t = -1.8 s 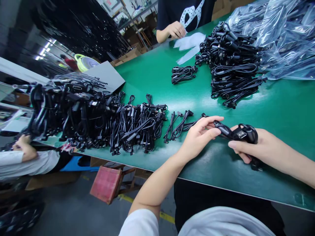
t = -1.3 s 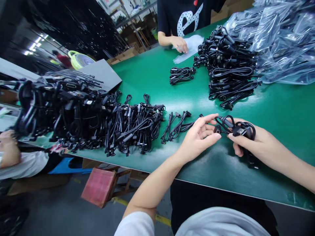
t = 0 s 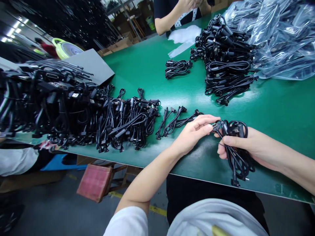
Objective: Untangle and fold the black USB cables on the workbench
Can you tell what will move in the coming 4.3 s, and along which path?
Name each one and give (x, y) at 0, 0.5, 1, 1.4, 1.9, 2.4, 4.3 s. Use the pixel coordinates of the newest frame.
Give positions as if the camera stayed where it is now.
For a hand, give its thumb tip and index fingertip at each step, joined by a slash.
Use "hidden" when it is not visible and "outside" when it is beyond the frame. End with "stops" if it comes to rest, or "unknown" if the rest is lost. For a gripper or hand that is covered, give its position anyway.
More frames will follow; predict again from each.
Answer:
bunch of folded black USB cables: (236, 146) (234, 145) (256, 117) (266, 115) (273, 116) (278, 119) (237, 135)
folded black USB cable: (187, 120) (187, 120) (187, 120) (187, 120) (187, 120) (187, 120) (218, 141)
left hand: (214, 127)/(221, 121) (213, 124)/(222, 118) (235, 154)/(222, 142) (228, 138)/(229, 147) (230, 142)/(231, 145) (229, 141)/(229, 144) (217, 130)/(211, 119)
right hand: (219, 139)/(217, 139) (220, 139)/(216, 139) (242, 108)/(242, 108) (247, 110)/(247, 109) (252, 109)/(252, 108) (253, 118)/(250, 120) (219, 146)/(218, 136)

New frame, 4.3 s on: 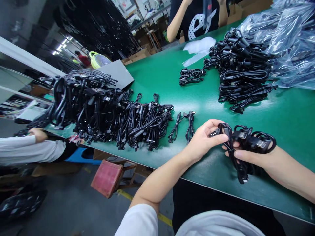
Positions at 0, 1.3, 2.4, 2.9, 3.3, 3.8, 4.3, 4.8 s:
bunch of folded black USB cables: (253, 146) (290, 129) (260, 138) (259, 139) (257, 142) (253, 149) (258, 144) (255, 146)
folded black USB cable: (232, 149) (259, 125) hidden hidden hidden hidden hidden hidden
folded black USB cable: (190, 127) (190, 127) (223, 133) (235, 144) (237, 150) (222, 135) (220, 134) (220, 138)
left hand: (233, 138)/(226, 127) (246, 158)/(237, 150) (228, 135)/(219, 127) (223, 135)/(219, 120) (225, 132)/(221, 130) (230, 135)/(221, 131) (224, 130)/(220, 126) (224, 130)/(220, 124)
right hand: (233, 155)/(232, 145) (253, 131)/(263, 127) (239, 140)/(235, 131) (240, 146)/(235, 137) (237, 151)/(234, 142) (238, 154)/(239, 150) (235, 147)/(237, 141) (234, 150)/(235, 146)

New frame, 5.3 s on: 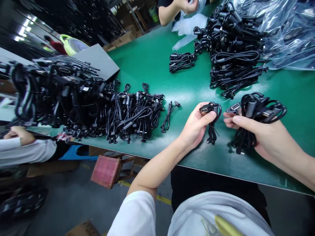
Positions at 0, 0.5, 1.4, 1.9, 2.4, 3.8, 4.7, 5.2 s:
bunch of folded black USB cables: (253, 118) (235, 123) (240, 122) (243, 122) (239, 125) (240, 125) (234, 127) (261, 104)
folded black USB cable: (213, 120) (220, 123) hidden hidden hidden hidden hidden hidden
folded black USB cable: (168, 117) (168, 117) (168, 117) (192, 115) (209, 120) (213, 126) (216, 132) (244, 108)
left hand: (219, 111)/(212, 107) (226, 117)/(218, 110) (225, 129)/(224, 126) (196, 108)/(195, 97) (215, 116)/(210, 111) (214, 117)/(211, 110) (218, 119)/(218, 108) (240, 148)/(231, 135)
right hand: (227, 121)/(227, 116) (220, 128)/(223, 121) unknown

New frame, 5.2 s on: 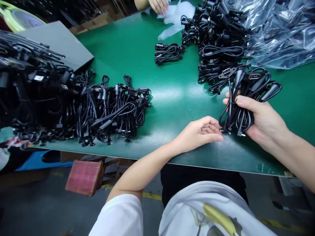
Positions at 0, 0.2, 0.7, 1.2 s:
folded black USB cable: (231, 102) (232, 105) (232, 109) (232, 111)
left hand: (227, 142)/(218, 130) (228, 140)/(218, 132) (221, 137)/(213, 131) (218, 135)/(211, 131)
right hand: (231, 98)/(230, 94) (232, 104)/(231, 96) (232, 107)/(233, 95) (233, 109)/(234, 97)

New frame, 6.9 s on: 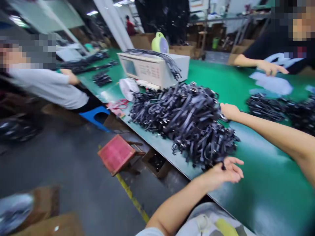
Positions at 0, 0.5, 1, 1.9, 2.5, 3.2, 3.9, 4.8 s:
small handful of black USB cables: (220, 115) (250, 159) (275, 186) hidden hidden hidden hidden hidden
left hand: (243, 183)/(243, 166) (253, 195)/(243, 170) (223, 187)/(225, 178) outside outside outside outside outside
right hand: (217, 114)/(218, 109) (243, 155)/(240, 152) (266, 181)/(259, 183) outside outside outside outside outside

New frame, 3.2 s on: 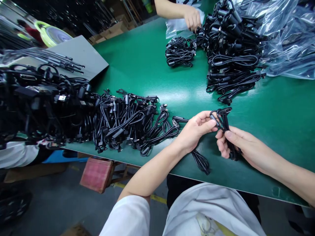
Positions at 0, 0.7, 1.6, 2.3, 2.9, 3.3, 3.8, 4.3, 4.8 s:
folded black USB cable: (226, 132) (226, 139) (264, 110) (291, 130) (261, 130) (260, 123) (293, 124) (245, 143) (253, 136)
folded black USB cable: (181, 120) (181, 120) (181, 120) (199, 124) (227, 128) (214, 104) (220, 107) (243, 129) (232, 125)
left hand: (221, 121)/(218, 117) (225, 126)/(222, 115) (241, 146)/(235, 141) (193, 125)/(195, 120) (215, 126)/(222, 119) (212, 122)/(218, 105) (210, 124)/(220, 123) (222, 138)/(225, 123) (215, 123)/(216, 113)
right hand: (223, 130)/(218, 139) (220, 140)/(218, 151) (259, 108)/(249, 107) (247, 127)/(253, 126) (231, 131)/(223, 131) (233, 119)/(229, 117) (253, 112)/(244, 108) (239, 129)/(234, 126) (230, 133)/(225, 127)

